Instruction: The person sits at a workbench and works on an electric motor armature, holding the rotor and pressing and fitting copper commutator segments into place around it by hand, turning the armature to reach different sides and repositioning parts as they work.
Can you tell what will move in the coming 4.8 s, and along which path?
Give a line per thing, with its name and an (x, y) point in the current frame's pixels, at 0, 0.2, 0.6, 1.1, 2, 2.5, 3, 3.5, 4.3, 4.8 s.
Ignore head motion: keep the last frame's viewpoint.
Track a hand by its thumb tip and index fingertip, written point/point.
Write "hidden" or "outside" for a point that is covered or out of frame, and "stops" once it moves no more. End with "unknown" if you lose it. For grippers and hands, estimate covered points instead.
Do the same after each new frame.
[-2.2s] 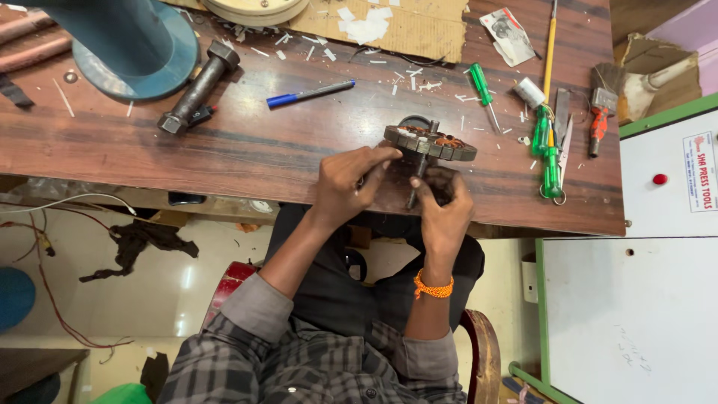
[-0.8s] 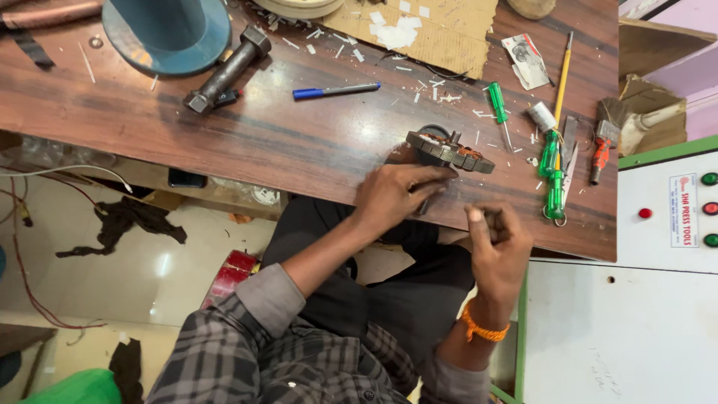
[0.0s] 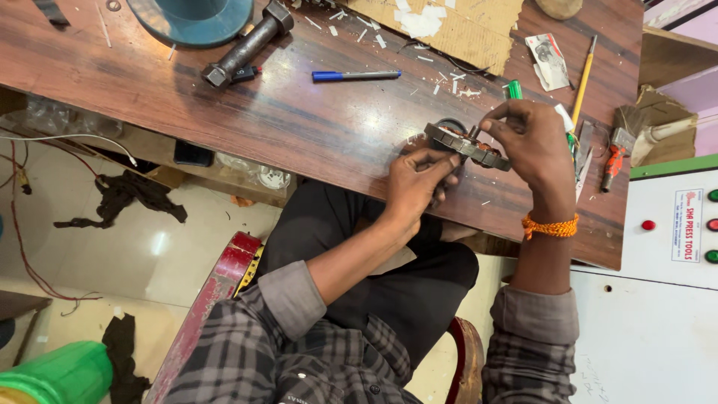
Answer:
motor armature with copper windings and shaft: (467, 147) (460, 149) (483, 163) (482, 147) (488, 138) (485, 145) (476, 151) (482, 149) (481, 143) (481, 140)
left hand: (456, 163)/(457, 165) (454, 165)/(451, 163) (465, 170)/(515, 134) (459, 157)/(499, 139) (454, 162)/(493, 152) (460, 180)/(472, 167) (468, 177)/(463, 169) (470, 170)/(467, 170) (470, 158)/(461, 163) (474, 163)/(462, 168)
right hand: (486, 126)/(491, 125) (495, 133)/(499, 133) (533, 177)/(532, 176) (525, 157)/(524, 152) (474, 181)/(473, 178) (505, 215)/(510, 205) (490, 164)/(495, 157) (497, 140)/(496, 132) (487, 128)/(488, 121) (502, 138)/(505, 131)

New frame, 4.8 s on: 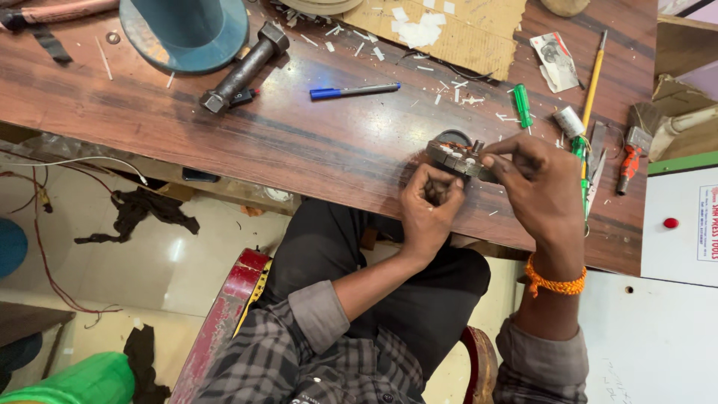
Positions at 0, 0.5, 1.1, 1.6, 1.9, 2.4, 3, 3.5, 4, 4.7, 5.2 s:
motor armature with copper windings and shaft: (468, 160) (475, 164) (489, 172) (486, 173) (486, 170) (481, 167) (477, 168) (491, 176) (493, 169) (485, 167) (479, 170)
left hand: (462, 183)/(450, 188) (470, 185)/(461, 183) (476, 185)/(514, 121) (466, 183)/(506, 161) (455, 206)/(477, 188) (457, 202)/(465, 188) (468, 186)/(458, 182) (481, 186)/(525, 145) (478, 184)/(520, 139) (457, 200)/(471, 188) (467, 193)/(464, 191)
right hand: (488, 160)/(491, 152) (507, 140)/(510, 136) (516, 193)/(517, 185) (479, 199)/(482, 197) (473, 214)/(475, 212) (487, 232)/(491, 228) (506, 144)/(512, 137) (542, 175)/(545, 173) (490, 203)/(494, 195) (500, 232)/(506, 227) (493, 157)/(502, 154)

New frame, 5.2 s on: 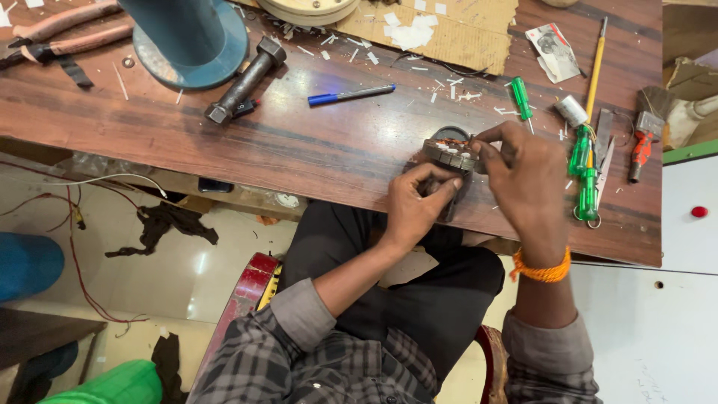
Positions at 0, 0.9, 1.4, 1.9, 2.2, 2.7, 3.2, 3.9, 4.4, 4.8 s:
motor armature with copper windings and shaft: (466, 157) (479, 163) (475, 155) (474, 156) (472, 154) (471, 154) (471, 155) (482, 161) (475, 157) (475, 157)
left hand: (455, 181)/(452, 179) (470, 178)/(501, 126) (468, 170)/(497, 144) (448, 194)/(466, 178) (448, 195)/(468, 179) (456, 192)/(460, 182) (459, 173)/(454, 170) (470, 174)/(499, 115) (468, 175)/(496, 124) (448, 205)/(468, 182)
right hand: (475, 143)/(484, 139) (527, 173)/(528, 168) (478, 189)/(481, 181) (469, 204)/(469, 193) (484, 224)/(482, 206) (493, 198)/(497, 191) (500, 127)/(504, 120) (546, 172)/(546, 165) (473, 199)/(473, 195) (461, 215)/(462, 210)

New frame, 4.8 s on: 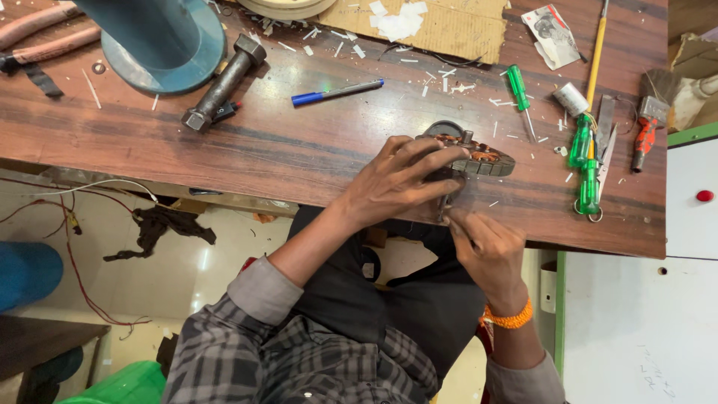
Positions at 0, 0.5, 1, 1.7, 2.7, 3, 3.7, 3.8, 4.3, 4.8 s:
left hand: (437, 208)/(458, 184) (437, 199)/(439, 188) (447, 179)/(440, 177) (454, 176)/(481, 120) (438, 199)/(451, 176) (447, 188)/(440, 181) (451, 183)/(446, 170) (451, 191)/(465, 167) (456, 170)/(474, 106) (452, 166)/(484, 143)
right hand: (452, 218)/(452, 214) (467, 200)/(470, 193) (479, 132)/(482, 127) (519, 174)/(521, 172) (456, 219)/(457, 211) (474, 205)/(475, 202) (488, 124)/(493, 117) (499, 130)/(503, 123) (485, 188)/(492, 180) (464, 196)/(463, 190)

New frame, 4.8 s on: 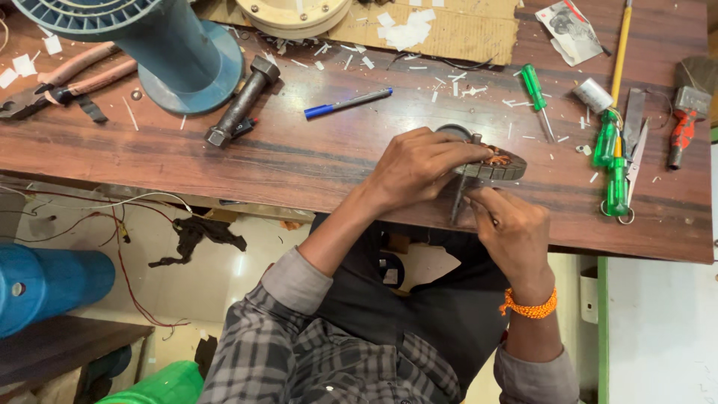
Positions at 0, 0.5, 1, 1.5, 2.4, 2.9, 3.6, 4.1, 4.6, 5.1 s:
motor armature with copper windings and shaft: (476, 164) (475, 153) (466, 151) (461, 156) (466, 162) (461, 158) (474, 147) (470, 146) (465, 149) (461, 150)
left hand: (460, 170)/(489, 146) (465, 169)/(491, 139) (452, 196)/(466, 183) (470, 191)/(464, 185) (476, 179)/(516, 128) (464, 174)/(510, 115) (461, 157)/(509, 115) (454, 183)/(470, 174) (462, 183)/(458, 180) (462, 168)/(454, 171)
right hand: (474, 200)/(472, 194) (476, 193)/(478, 189) (470, 208)/(474, 195) (494, 181)/(499, 175) (519, 152)/(523, 149) (479, 195)/(480, 186) (474, 182)/(474, 181) (464, 193)/(468, 193) (493, 197)/(498, 192) (485, 136)/(487, 133)

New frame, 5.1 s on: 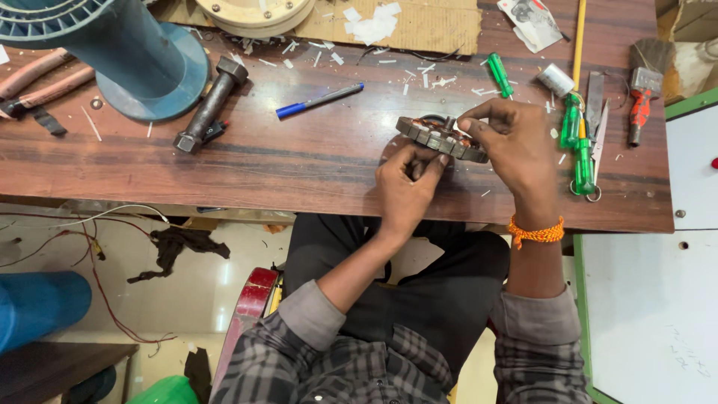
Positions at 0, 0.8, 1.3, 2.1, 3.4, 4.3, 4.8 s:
left hand: (444, 158)/(437, 162) (442, 162)/(472, 91) (445, 161)/(469, 127) (427, 184)/(445, 163) (442, 156)/(440, 155) (446, 161)/(480, 100) (428, 191)/(452, 172)
right hand: (464, 124)/(465, 121) (483, 164)/(485, 159) (483, 168)/(487, 163) (438, 189)/(439, 184) (465, 118)/(471, 116) (469, 176)/(475, 169) (445, 191)/(449, 193)

